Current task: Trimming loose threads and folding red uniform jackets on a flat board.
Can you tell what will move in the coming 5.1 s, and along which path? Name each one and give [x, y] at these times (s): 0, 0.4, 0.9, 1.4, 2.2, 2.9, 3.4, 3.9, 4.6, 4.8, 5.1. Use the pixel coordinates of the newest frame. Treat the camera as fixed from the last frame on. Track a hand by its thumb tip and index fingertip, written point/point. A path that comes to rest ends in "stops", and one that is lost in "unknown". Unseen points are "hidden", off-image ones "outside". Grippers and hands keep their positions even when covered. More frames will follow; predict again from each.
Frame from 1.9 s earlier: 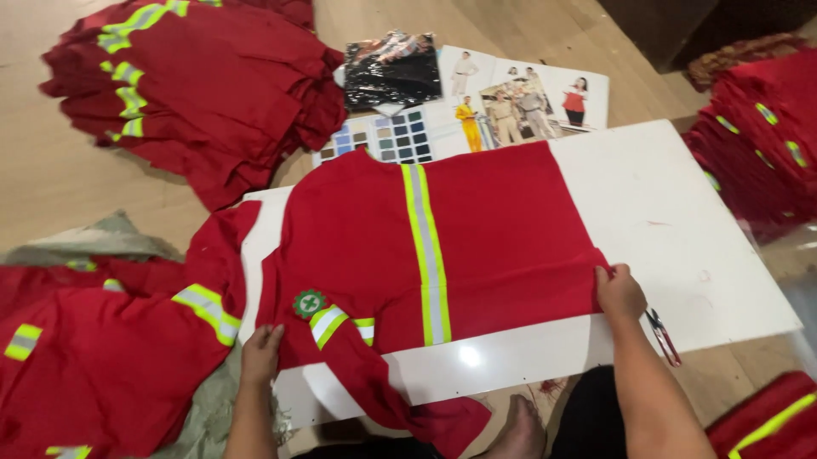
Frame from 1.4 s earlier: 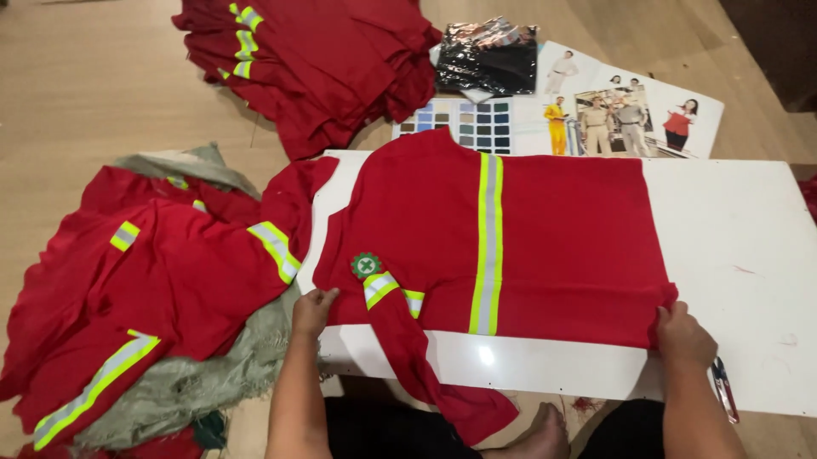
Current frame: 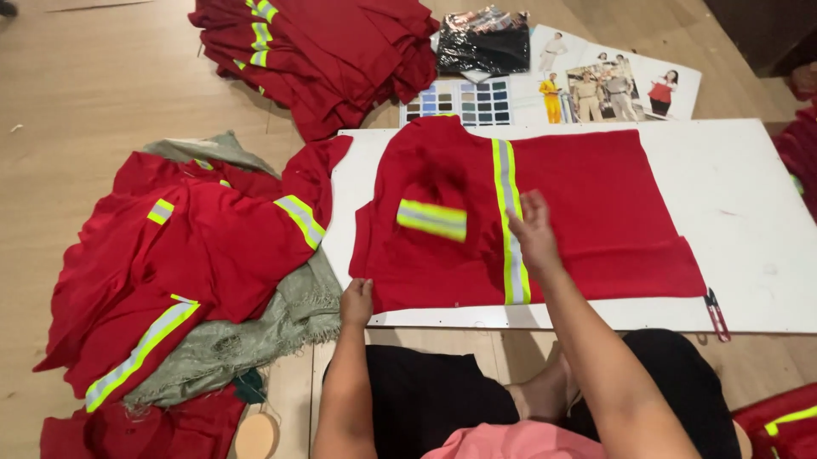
left hand: [370, 282]/[369, 284] [368, 278]/[368, 285] [366, 277]/[364, 281] [365, 281]/[363, 282] [370, 296]/[360, 299] [369, 284]/[364, 284] [373, 279]/[366, 275] [381, 275]/[371, 273] [361, 301]/[355, 289] [372, 292]/[366, 295] [357, 299]/[354, 301]
right hand: [513, 216]/[536, 193] [486, 304]/[500, 272] [492, 302]/[498, 278] [474, 311]/[475, 301] [507, 310]/[507, 300] [516, 307]/[515, 299] [517, 294]/[519, 296] [507, 292]/[511, 288] [443, 285]/[447, 274] [446, 295]/[446, 283] [503, 281]/[512, 254]

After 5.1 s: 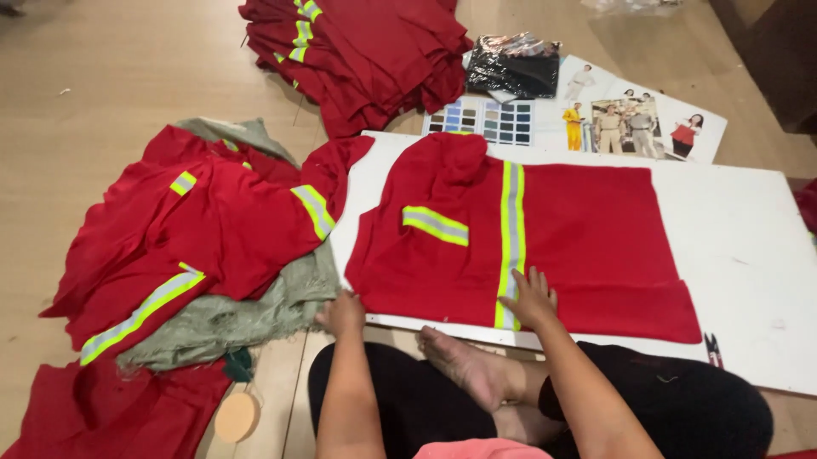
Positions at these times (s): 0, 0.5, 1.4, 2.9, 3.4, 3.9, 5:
left hand: [355, 295]/[353, 297] [415, 293]/[413, 260] [417, 298]/[406, 271] [417, 273]/[423, 257] [418, 275]/[427, 255] [427, 271]/[436, 254] [420, 305]/[433, 280]
right hand: [501, 295]/[514, 270] [476, 217]/[477, 217] [529, 134]/[538, 127] [573, 281]/[577, 265] [576, 282]/[576, 266] [669, 262]/[701, 260] [643, 290]/[651, 302]

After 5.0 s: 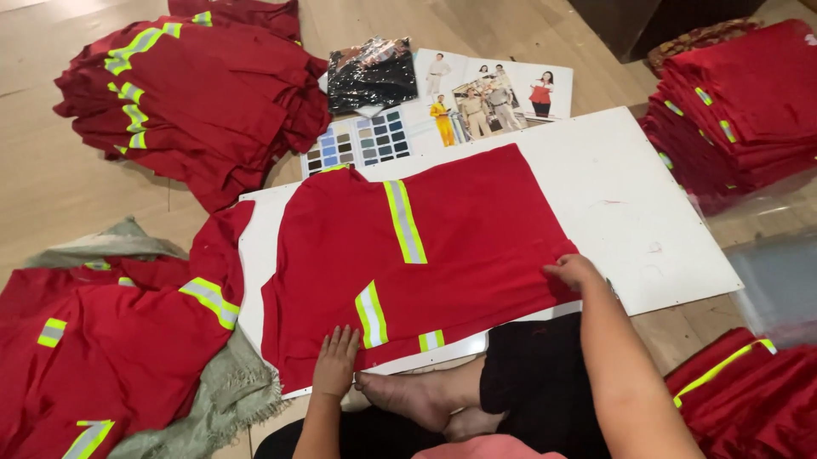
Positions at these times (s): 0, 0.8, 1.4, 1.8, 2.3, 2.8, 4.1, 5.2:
left hand: [351, 357]/[355, 328] [311, 309]/[310, 303] [342, 370]/[341, 353] [318, 352]/[325, 359] [310, 367]/[322, 369] [309, 350]/[314, 351] [339, 344]/[305, 355] unknown
right hand: [546, 268]/[556, 277] [517, 198]/[514, 195] [555, 295]/[555, 291] [397, 282]/[398, 272] [405, 328]/[418, 339] [374, 293]/[377, 273] [537, 253]/[540, 252] [544, 256]/[551, 256]

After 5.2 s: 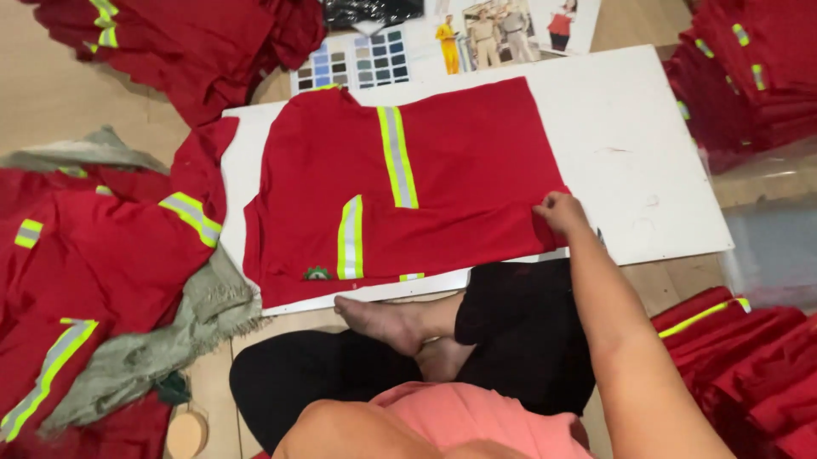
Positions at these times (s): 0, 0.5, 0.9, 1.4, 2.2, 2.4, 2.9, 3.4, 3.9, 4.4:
right hand: [537, 215]/[545, 216] [539, 225]/[549, 230] [539, 218]/[541, 215] [550, 227]/[543, 211] [471, 217]/[500, 206] [525, 213]/[550, 203] [448, 238]/[451, 213] [523, 213]/[525, 194] [534, 201]/[541, 198] [498, 205]/[506, 185]

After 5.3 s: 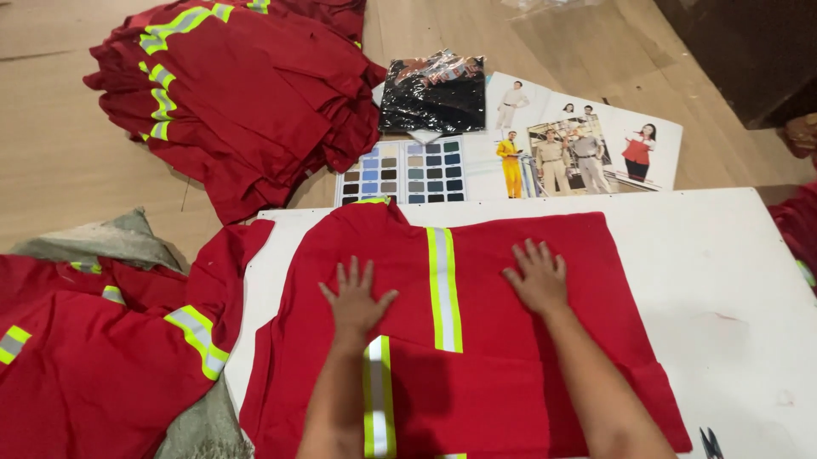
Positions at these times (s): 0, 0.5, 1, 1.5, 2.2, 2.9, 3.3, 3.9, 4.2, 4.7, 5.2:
red uniform jacket with reflective stripes: [451, 344] [451, 337] [453, 341] [448, 366] [452, 367] [450, 374] [445, 376] [454, 373] [450, 379] [443, 387] [447, 399]
left hand: [396, 291]/[372, 265] [313, 257]/[299, 246] [314, 243]/[305, 233] [294, 305]/[289, 302] [282, 332]/[288, 326] [331, 334]/[301, 306] [316, 343]/[313, 325] [307, 353]/[312, 345] [300, 360]/[307, 350] [309, 381]/[314, 374] [304, 375]/[307, 370]
right hand: [507, 271]/[513, 251] [567, 228]/[582, 212] [556, 229]/[542, 219] [593, 285]/[593, 288] [630, 332]/[625, 332] [465, 246]/[466, 247] [506, 361]/[509, 363] [544, 396]/[540, 382] outside outside outside

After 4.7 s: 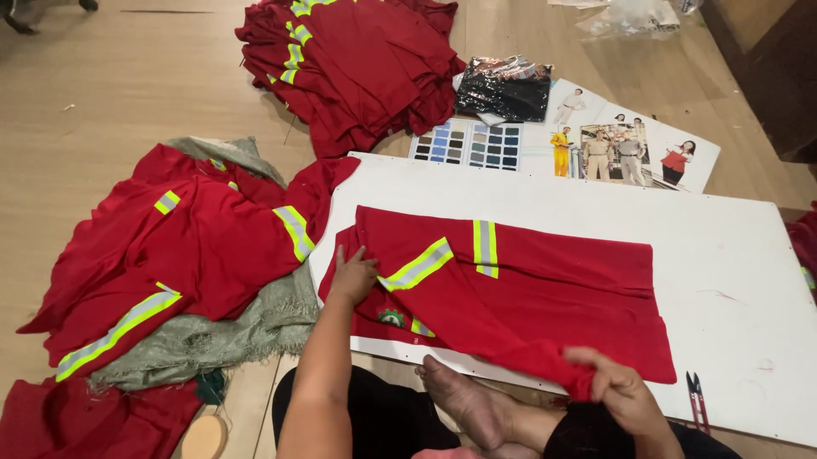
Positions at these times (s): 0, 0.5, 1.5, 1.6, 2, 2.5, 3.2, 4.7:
red uniform jacket with reflective stripes: [488, 291] [492, 296] [498, 300] [496, 299] [490, 307] [491, 296] [495, 304] [493, 297]
left hand: [374, 278]/[377, 276] [369, 275]/[370, 274] [389, 250]/[383, 254] [391, 244]/[384, 248] [408, 233]/[401, 235] [467, 271]/[452, 244] [385, 238]/[376, 243] [502, 270]/[481, 244]
right hand: [592, 398]/[595, 403] [520, 425]/[521, 428] [597, 273]/[606, 277] [613, 268]/[626, 267] [622, 272]/[629, 278] [622, 257]/[629, 266] [676, 267]/[664, 261] [655, 264]/[672, 257]

